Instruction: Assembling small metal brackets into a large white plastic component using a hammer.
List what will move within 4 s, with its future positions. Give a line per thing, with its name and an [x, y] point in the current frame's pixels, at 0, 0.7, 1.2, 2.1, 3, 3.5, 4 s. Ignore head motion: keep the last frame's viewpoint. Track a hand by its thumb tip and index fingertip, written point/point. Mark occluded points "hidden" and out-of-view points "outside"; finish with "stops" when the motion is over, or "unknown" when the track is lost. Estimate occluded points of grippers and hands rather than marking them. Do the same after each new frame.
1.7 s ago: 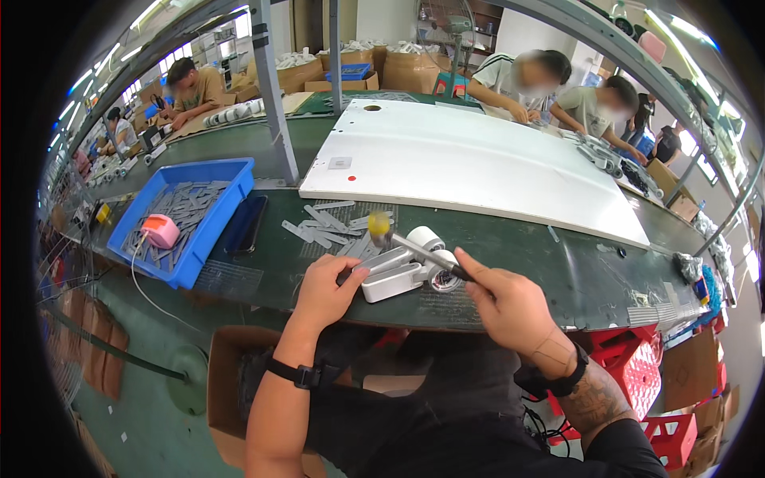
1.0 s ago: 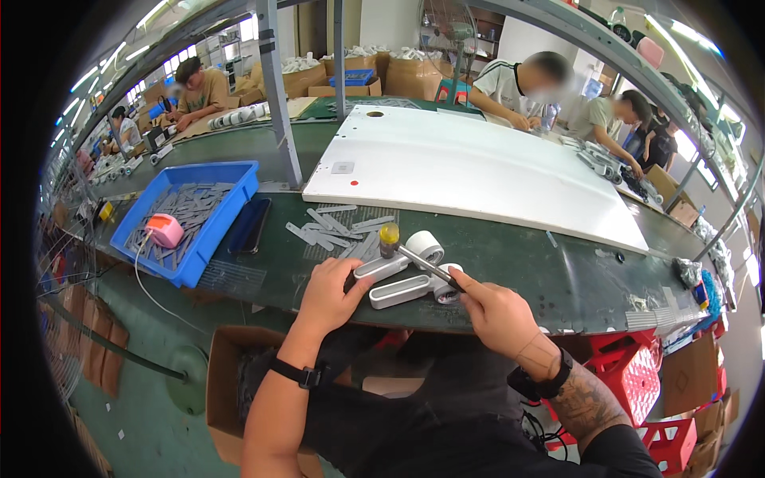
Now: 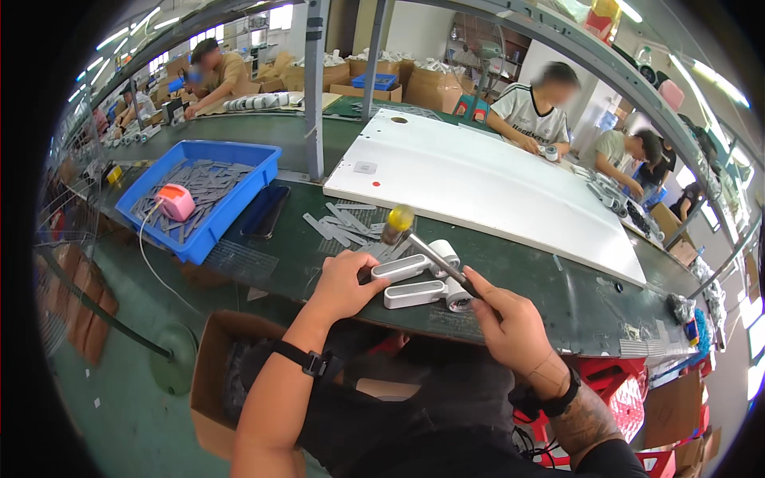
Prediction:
yellow-headed hammer: [432, 253] [424, 275] [423, 271] [477, 253] [532, 267] stops
white plastic housing: [418, 263] [422, 261] [419, 262] [417, 262] [431, 275] [405, 259] [535, 174]
white plastic housing: [428, 292] [428, 292] [428, 292] [428, 292] [435, 299] [410, 277] [538, 182]
left hand: [385, 282]/[375, 268] [388, 282]/[376, 265] [385, 283]/[374, 269] [378, 272]/[370, 263] [417, 315]/[406, 276] [333, 271]/[317, 245] [331, 274]/[319, 252]
right hand: [477, 305]/[467, 268] [468, 315]/[455, 285] [472, 311]/[457, 279] [505, 292]/[507, 264] [493, 307]/[504, 262] [432, 280]/[419, 255] [543, 186]/[542, 161]

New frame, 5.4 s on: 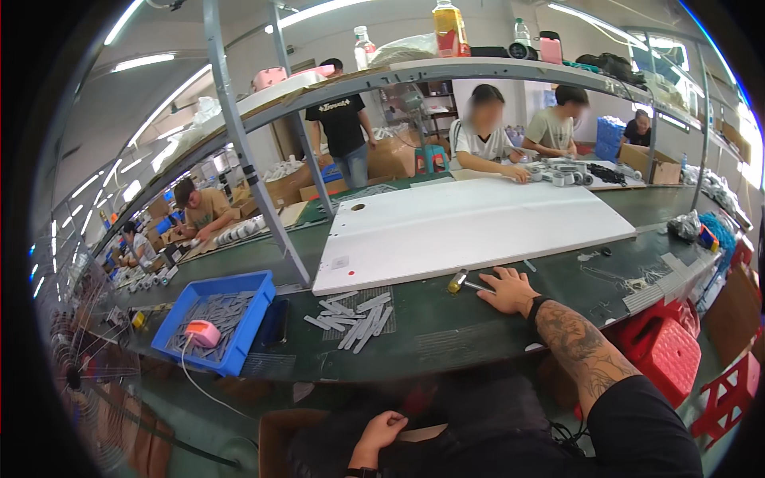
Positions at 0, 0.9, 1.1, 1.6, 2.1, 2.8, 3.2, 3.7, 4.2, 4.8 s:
left hand: [407, 421]/[403, 419] [414, 420]/[408, 418] [413, 421]/[408, 420] [417, 419]/[412, 418] [415, 421]/[410, 420] [415, 420]/[410, 420] [317, 395]/[318, 396] [355, 473]/outside [361, 470]/outside [363, 460]/[347, 469]
right hand: [480, 294]/[483, 276] [519, 323]/[520, 293] [521, 312]/[528, 291] [533, 314]/[538, 306] [531, 316]/[538, 310] [531, 315]/[538, 308] [534, 310]/[540, 305] [547, 297]/[553, 293] [546, 296]/[554, 291] [550, 293]/[560, 286]

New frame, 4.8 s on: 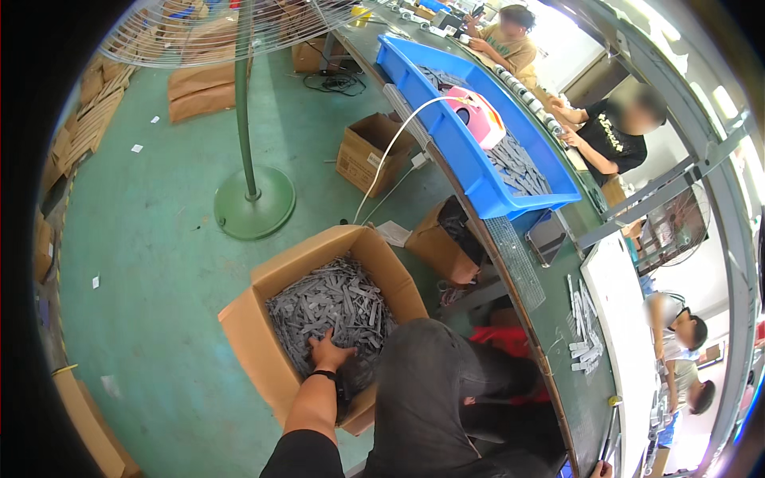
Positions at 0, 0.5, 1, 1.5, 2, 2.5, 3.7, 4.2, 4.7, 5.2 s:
handful of grey strips: hidden [334, 337] [334, 336] [324, 317] [308, 288] [309, 263] [593, 310] [600, 315] stops
left hand: [356, 350]/[330, 331] [357, 359]/[338, 333] [351, 357]/[341, 337] [340, 338]/[321, 322] [322, 304]/[308, 289] [312, 271]/[298, 245] [594, 275]/[567, 247] [581, 290]/[579, 253] [582, 276]/[575, 252] [575, 307]/[579, 303]
right hand: [601, 461]/[602, 463] [598, 457]/[598, 460] [597, 462]/[598, 463] [596, 459]/[597, 461] [595, 458]/[596, 461] [588, 455]/[590, 456] stops

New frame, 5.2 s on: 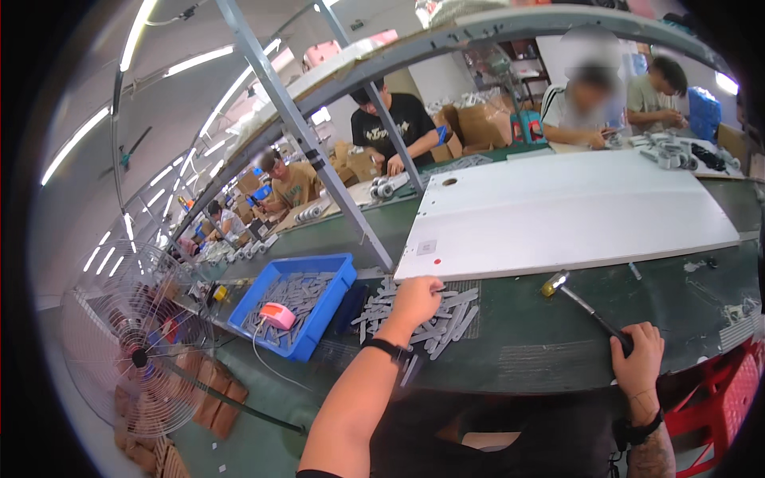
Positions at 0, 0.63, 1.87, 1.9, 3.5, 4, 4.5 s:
left hand: [438, 295]/[440, 286] [426, 317]/[415, 305] [417, 316]/[411, 314] [416, 317]/[410, 315] [403, 334]/[396, 332] [413, 324]/[407, 330] [415, 323]/[409, 329]
right hand: [619, 341]/[627, 335] [615, 335]/[624, 329] [602, 323]/[613, 315] [601, 324]/[612, 315] unknown

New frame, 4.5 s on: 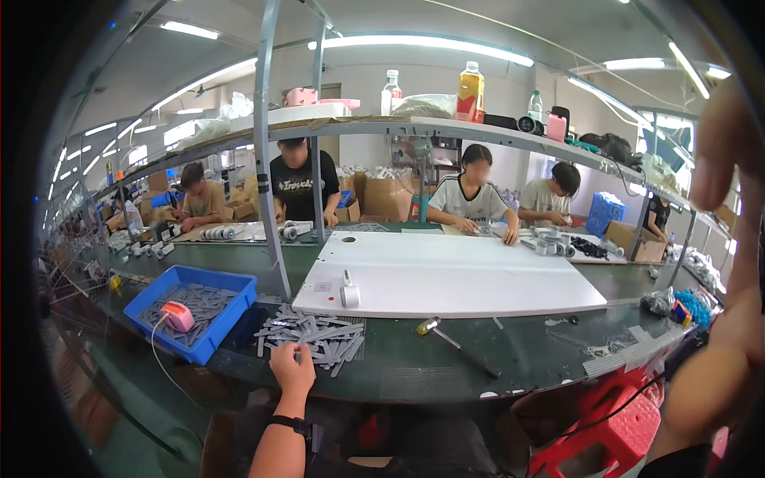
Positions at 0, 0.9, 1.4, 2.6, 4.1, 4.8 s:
white plastic housing: [349, 292] [345, 287] [379, 295] [385, 374] [399, 365] [389, 369]
left hand: [307, 346]/[300, 351] [333, 373]/[330, 369] [330, 372]/[325, 369] [369, 385]/[361, 373] [366, 385]/[358, 370] [319, 369]/[315, 364]
right hand: [622, 272]/[640, 65] [345, 309]/[342, 297] [403, 310]/[386, 291] [381, 386]/[376, 371] [382, 384]/[368, 369] [471, 371]/[477, 357]

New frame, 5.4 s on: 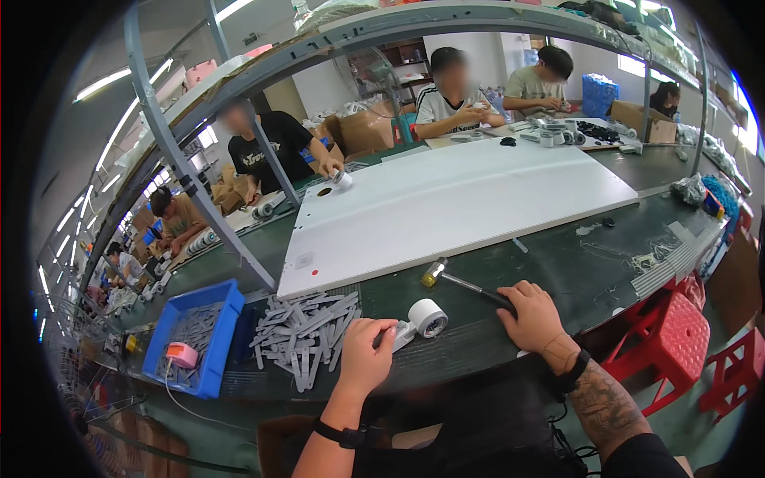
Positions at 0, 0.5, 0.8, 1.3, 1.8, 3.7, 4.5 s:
yellow-headed hammer: [469, 286] [458, 291] [441, 324] [437, 312] [442, 328] [493, 274] [534, 266]
white plastic housing: [412, 326] [418, 333] [424, 334] [427, 332] [419, 334] [417, 331] [417, 230]
grey bracket strip: [398, 331] [404, 339] [409, 339] [410, 337] [395, 342] [395, 342] [409, 239]
left hand: [393, 331]/[395, 325] [397, 343]/[395, 337] [403, 341]/[399, 337] [404, 340]/[401, 336] [393, 353]/[382, 341] [389, 361]/[378, 348] [396, 279]/[378, 260]
right hand: [504, 310]/[503, 292] [499, 314]/[504, 317] [490, 345]/[479, 322] [493, 343]/[478, 314] [494, 352]/[479, 326] [529, 299]/[527, 279] [556, 289]/[559, 281]

